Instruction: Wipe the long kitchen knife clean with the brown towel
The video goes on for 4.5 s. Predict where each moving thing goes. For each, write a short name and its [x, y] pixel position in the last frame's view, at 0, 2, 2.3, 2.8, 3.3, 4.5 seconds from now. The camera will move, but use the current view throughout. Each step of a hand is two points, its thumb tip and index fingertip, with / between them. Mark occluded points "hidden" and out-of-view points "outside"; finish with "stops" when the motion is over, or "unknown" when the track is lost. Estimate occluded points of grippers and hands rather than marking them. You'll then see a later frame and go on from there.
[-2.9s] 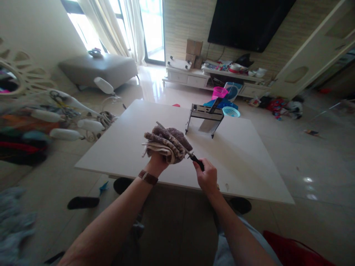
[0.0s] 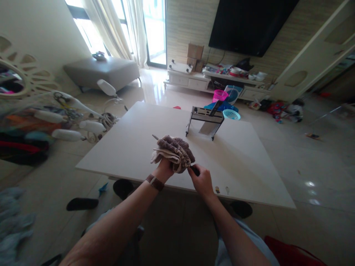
brown towel: [174, 153] hidden hidden hidden [159, 145] [174, 152]
long thin knife with black handle: [183, 160] [184, 158] [180, 159] [178, 158] [185, 151] [184, 161]
right hand: [187, 167]/[189, 172] [190, 166]/[189, 170] [188, 166]/[189, 171] [192, 167]/[194, 169] [194, 163]/[196, 166] [187, 167]/[188, 171]

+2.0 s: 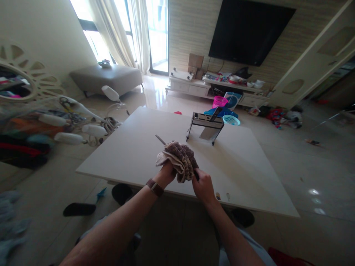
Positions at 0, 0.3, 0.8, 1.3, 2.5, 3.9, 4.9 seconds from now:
brown towel: hidden hidden hidden [161, 150] [175, 156] [180, 161] [159, 149]
right hand: [191, 171]/[190, 175] [189, 172]/[190, 176] [193, 172]/[195, 175] [195, 168]/[197, 171] [188, 172]/[189, 177] [195, 171]/[192, 173] [192, 174]/[192, 177]

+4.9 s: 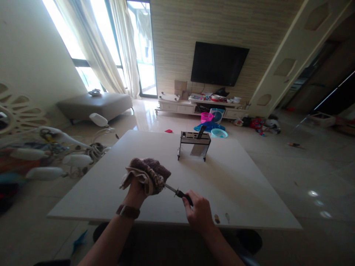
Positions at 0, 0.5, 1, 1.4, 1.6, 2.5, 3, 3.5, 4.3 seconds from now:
brown towel: [147, 176] [136, 171] [153, 178] [168, 183] [165, 181] [163, 182] [150, 176] [137, 171] [157, 174]
long thin knife with black handle: [169, 188] [172, 184] [178, 180] [176, 190] [174, 188] [172, 188] [173, 188] [176, 184] [176, 186]
left hand: [139, 160]/[148, 162] [129, 162]/[134, 159] unknown
right hand: [184, 198]/[185, 202] [185, 197]/[187, 198] [186, 192]/[186, 200] [182, 201]/[183, 199] [182, 198]/[184, 199] [181, 199]/[182, 203] [182, 199]/[185, 199] [191, 194]/[194, 195] [185, 197]/[187, 198]

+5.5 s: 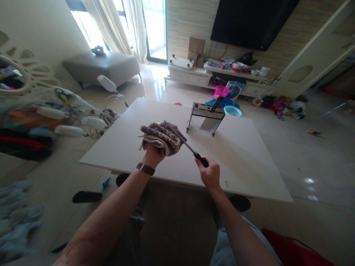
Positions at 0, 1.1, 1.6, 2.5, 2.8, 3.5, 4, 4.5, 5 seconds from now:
brown towel: [162, 137] [155, 136] [175, 145] [155, 133] [176, 145] [174, 144] [151, 133] [167, 137] [162, 136]
long thin knife with black handle: [188, 146] [186, 147] [182, 150] [184, 151] [186, 147] [183, 154] [179, 153] [186, 150] [181, 153]
left hand: [156, 128]/[163, 124] [146, 127]/[155, 122] [163, 134]/[176, 131] [143, 127]/[153, 122] [169, 134]/[180, 131] [167, 131]/[175, 129] [141, 125]/[152, 122] [158, 127]/[166, 123] [151, 126]/[161, 123]
right hand: [196, 159]/[198, 161] [195, 160]/[197, 162] [190, 161]/[191, 166] [191, 163]/[195, 165] [192, 160]/[195, 163] [188, 164]/[193, 167] [192, 162]/[193, 165] [195, 159]/[194, 163] [191, 162]/[191, 166]

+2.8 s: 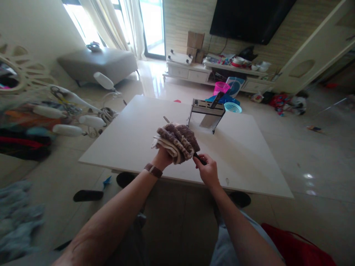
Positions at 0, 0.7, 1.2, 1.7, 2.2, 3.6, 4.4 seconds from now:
brown towel: [177, 143] [174, 142] [151, 131] [167, 135] [162, 134] hidden [166, 136]
long thin knife with black handle: [187, 145] [184, 152] [180, 150] [187, 147] [181, 151] [183, 152] [188, 145]
left hand: [169, 132]/[180, 128] [167, 128]/[175, 127] [141, 122]/[152, 120] [158, 125]/[166, 120] [150, 123]/[160, 120] unknown

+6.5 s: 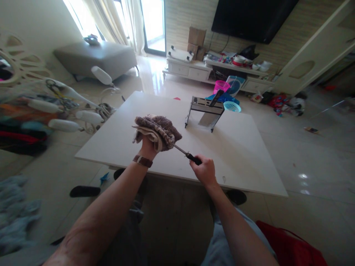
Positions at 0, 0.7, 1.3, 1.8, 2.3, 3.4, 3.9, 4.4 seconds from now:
brown towel: [157, 132] [168, 139] [177, 145] [161, 135] hidden [172, 139] [155, 129] hidden
long thin knife with black handle: [179, 149] [185, 139] [183, 146] [179, 147] [181, 141] [181, 146] [179, 147] [180, 142]

